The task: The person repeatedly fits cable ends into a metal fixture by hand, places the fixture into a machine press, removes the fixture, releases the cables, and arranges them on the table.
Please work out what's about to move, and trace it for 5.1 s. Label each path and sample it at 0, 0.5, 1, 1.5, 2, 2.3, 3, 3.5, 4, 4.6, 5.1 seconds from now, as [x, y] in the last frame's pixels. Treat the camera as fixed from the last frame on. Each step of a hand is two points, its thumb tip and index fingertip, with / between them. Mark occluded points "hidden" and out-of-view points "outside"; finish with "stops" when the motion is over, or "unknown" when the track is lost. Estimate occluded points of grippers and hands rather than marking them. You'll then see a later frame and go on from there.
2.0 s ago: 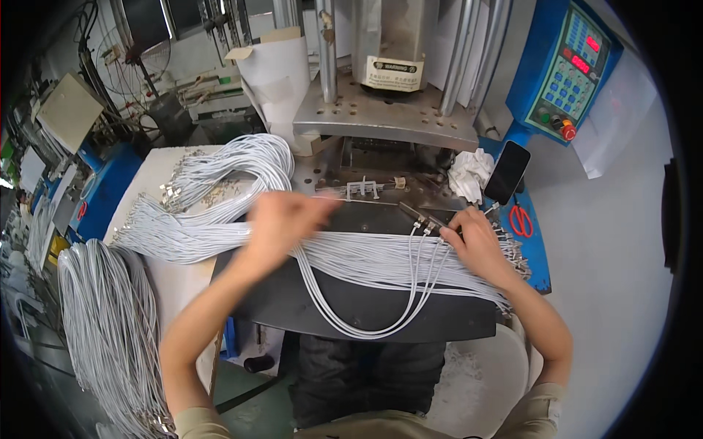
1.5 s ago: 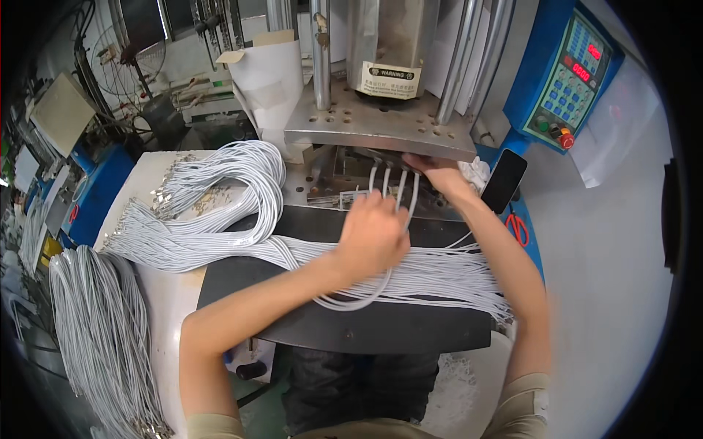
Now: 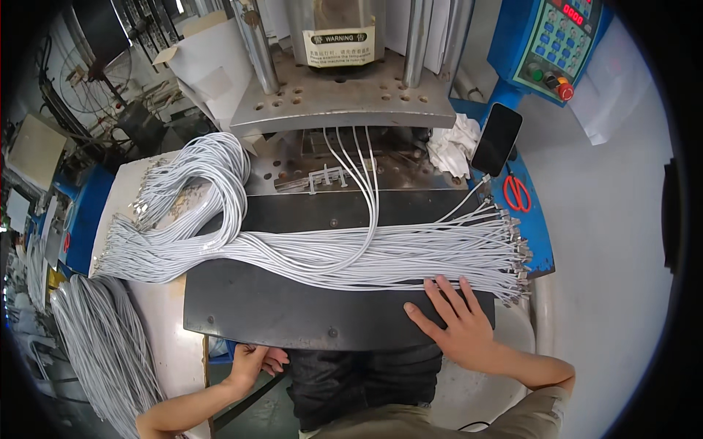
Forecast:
metal bar fixture: [321, 178] [321, 178] [321, 178] [321, 178] [321, 178] [321, 178] [321, 178] [321, 178] [321, 178] [332, 172] [393, 217]
bunch of four white cables: [371, 214] [371, 214] [374, 211] [279, 136] [378, 216] stops
bunch of four white cables: hidden hidden hidden hidden [308, 224] [302, 222] [331, 216] [381, 214] [379, 247] [322, 345] [324, 346]
left hand: [266, 336]/[280, 355] [266, 338]/[282, 356] [400, 398]/[414, 385] [278, 233]/[278, 225] [289, 231]/[277, 225] [284, 233]/[275, 224] [283, 231]/[279, 222] [276, 239]/[267, 227] [298, 277]/[290, 260] [349, 297]/[352, 296] [342, 293]/[342, 299]
right hand: [441, 327]/[409, 307] [438, 330]/[411, 307] [384, 228]/[367, 214] [326, 170]/[328, 168] [330, 240]/[327, 220] [314, 231]/[316, 221] [373, 221]/[382, 211] [496, 221]/[499, 212] [509, 217]/[509, 206] [398, 183]/[391, 162] [413, 235]/[418, 213]

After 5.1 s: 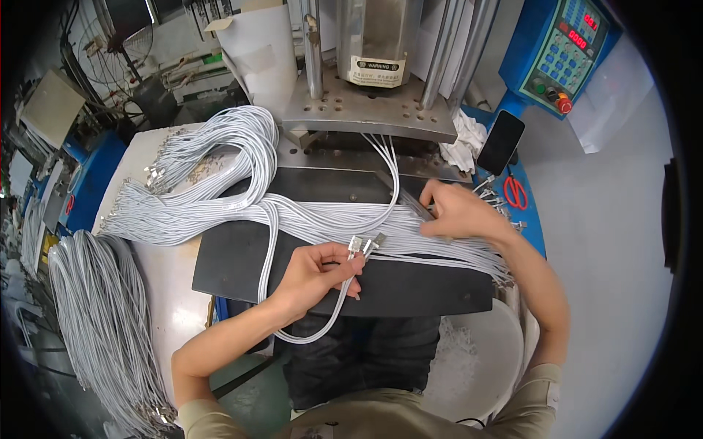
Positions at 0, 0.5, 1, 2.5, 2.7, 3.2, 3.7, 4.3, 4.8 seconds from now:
metal bar fixture: hidden hidden [374, 108] [374, 108] [374, 108] hidden hidden [349, 157] [348, 156]
metal bar fixture: [406, 198] [356, 213] [365, 229] [363, 246] [396, 255] [419, 197] [419, 197] [419, 197] [413, 192]
bunch of four white cables: [394, 192] [394, 192] [394, 192] [394, 192] [394, 192] [372, 187] [361, 176] [202, 164] hidden
bunch of four white cables: [333, 315] [322, 321] [331, 328] [342, 335] [389, 334] [396, 280] stops
left hand: [358, 259]/[357, 266] [357, 268]/[350, 271] [357, 271]/[355, 270] [357, 265]/[369, 285] [359, 282]/[367, 281] [378, 165]/[384, 170] [371, 161]/[376, 173] [199, 152]/[208, 168] [420, 236]/[406, 230]
right hand: [422, 216]/[428, 198] [367, 224]/[371, 236] [371, 228]/[362, 246] [372, 272]/[379, 255] [408, 263]/[411, 247] [425, 174]/[426, 167] [415, 84]/[408, 85] [365, 155]/[389, 149] [435, 199]/[448, 200]

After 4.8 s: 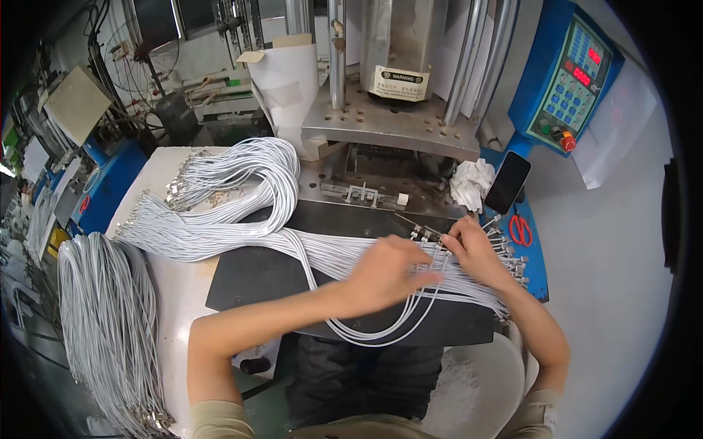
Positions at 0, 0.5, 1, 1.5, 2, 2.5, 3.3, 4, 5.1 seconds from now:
bunch of four white cables: [409, 309] [410, 223] [404, 229] [411, 228] stops
large straight bundle of white cables: [343, 255] [343, 255] [343, 255] [343, 255] [343, 255] [343, 255] [345, 237] [372, 243] [372, 243]
left hand: [430, 271]/[418, 265] [411, 206]/[406, 194] [405, 200]/[386, 151] [347, 391]/[359, 358] [280, 330]/[295, 359] [296, 341]/[306, 364] [327, 253]/[305, 220] [320, 226]/[312, 221] [319, 226]/[320, 219]
right hand: [446, 237]/[458, 238] [417, 141]/[422, 127] [404, 172]/[400, 150] [422, 338]/[411, 295] [443, 350]/[431, 311] [440, 353]/[436, 306] [395, 274]/[380, 226] [381, 215]/[385, 200] [420, 247]/[415, 237]

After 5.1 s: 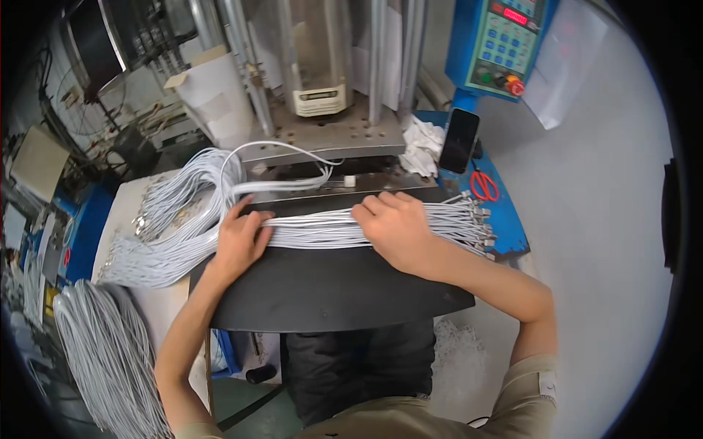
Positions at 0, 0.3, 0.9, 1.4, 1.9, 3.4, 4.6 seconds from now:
metal bar fixture: [313, 184] [313, 184] [313, 184] [313, 184] [313, 184] [338, 242] [329, 267]
bunch of four white cables: [341, 217] [362, 216] [363, 189] [368, 199] [379, 229] [322, 327] [330, 347]
left hand: [273, 226]/[272, 219] [275, 244]/[289, 232] [261, 228]/[262, 213] [289, 226]/[286, 216] [300, 250]/[297, 235] [338, 290]/[332, 277] [337, 296]/[341, 299]
right hand: [376, 225]/[367, 217] [394, 235]/[387, 226] [445, 188]/[451, 181] [424, 199]/[428, 191] [477, 217]/[477, 210] [338, 241]/[342, 251] [336, 263]/[338, 281]

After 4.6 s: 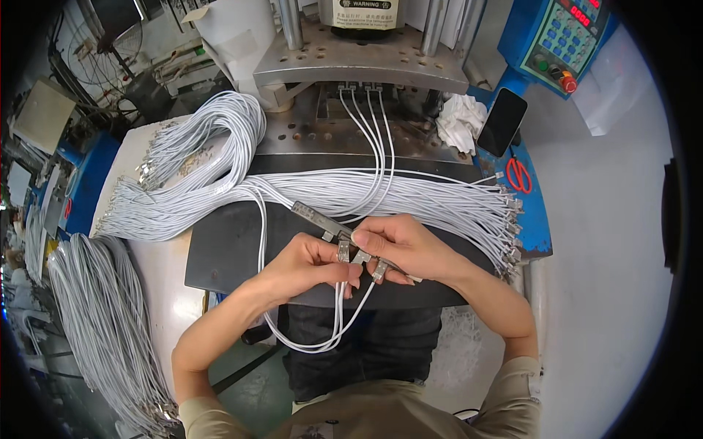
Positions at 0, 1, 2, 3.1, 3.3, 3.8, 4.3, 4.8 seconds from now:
metal bar fixture: [351, 238] [351, 232] [368, 239] [416, 167] [416, 167] [414, 163] [413, 159] hidden
metal bar fixture: [360, 86] [360, 86] [360, 86] [348, 110] [346, 114] [327, 134] stops
bunch of four white cables: [383, 173] [383, 173] [383, 173] [343, 165] [327, 196] [196, 156] hidden hidden
bunch of four white cables: [338, 326] [338, 324] [361, 328] [402, 258] [402, 258] [402, 258] [409, 244] [391, 174]
left hand: [355, 271]/[358, 275] [352, 257]/[351, 277] [353, 253]/[365, 274] [353, 154]/[356, 166] [337, 192]/[337, 209] [181, 130]/[193, 151] [433, 243]/[429, 213] [389, 136]/[380, 126]
right hand: [359, 234]/[358, 254] [358, 273]/[365, 242] [382, 254]/[385, 236] [399, 70]/[394, 71] [372, 99]/[383, 102] [372, 143]/[387, 128] [430, 160]/[439, 166] [390, 80]/[389, 66]

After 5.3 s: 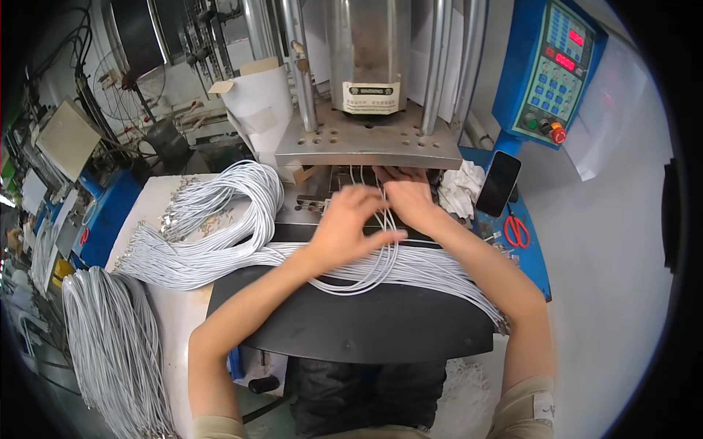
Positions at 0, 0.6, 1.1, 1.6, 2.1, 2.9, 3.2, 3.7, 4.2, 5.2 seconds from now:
bunch of four white cables: [390, 244] [389, 244] [389, 244] [389, 244] [326, 227] [304, 190] stops
bunch of four white cables: hidden hidden hidden hidden hidden hidden [314, 238] [329, 245] [380, 240] [394, 249]
left hand: [399, 242]/[384, 206] [291, 359]/[296, 366] [282, 348]/[293, 371] [345, 389]/[343, 400] [312, 281]/[333, 258] [304, 243]/[296, 241] [297, 246]/[295, 241] [294, 252]/[294, 245] [286, 251]/[289, 248] [286, 251]/[279, 241]
right hand: [388, 190]/[378, 166] [438, 362]/[421, 324] [440, 361]/[423, 322] [428, 333]/[426, 269] [367, 243]/[350, 228] [354, 264]/[348, 234] [323, 244]/[322, 234] [367, 250]/[362, 240] [451, 250]/[449, 240] [507, 258]/[500, 246]

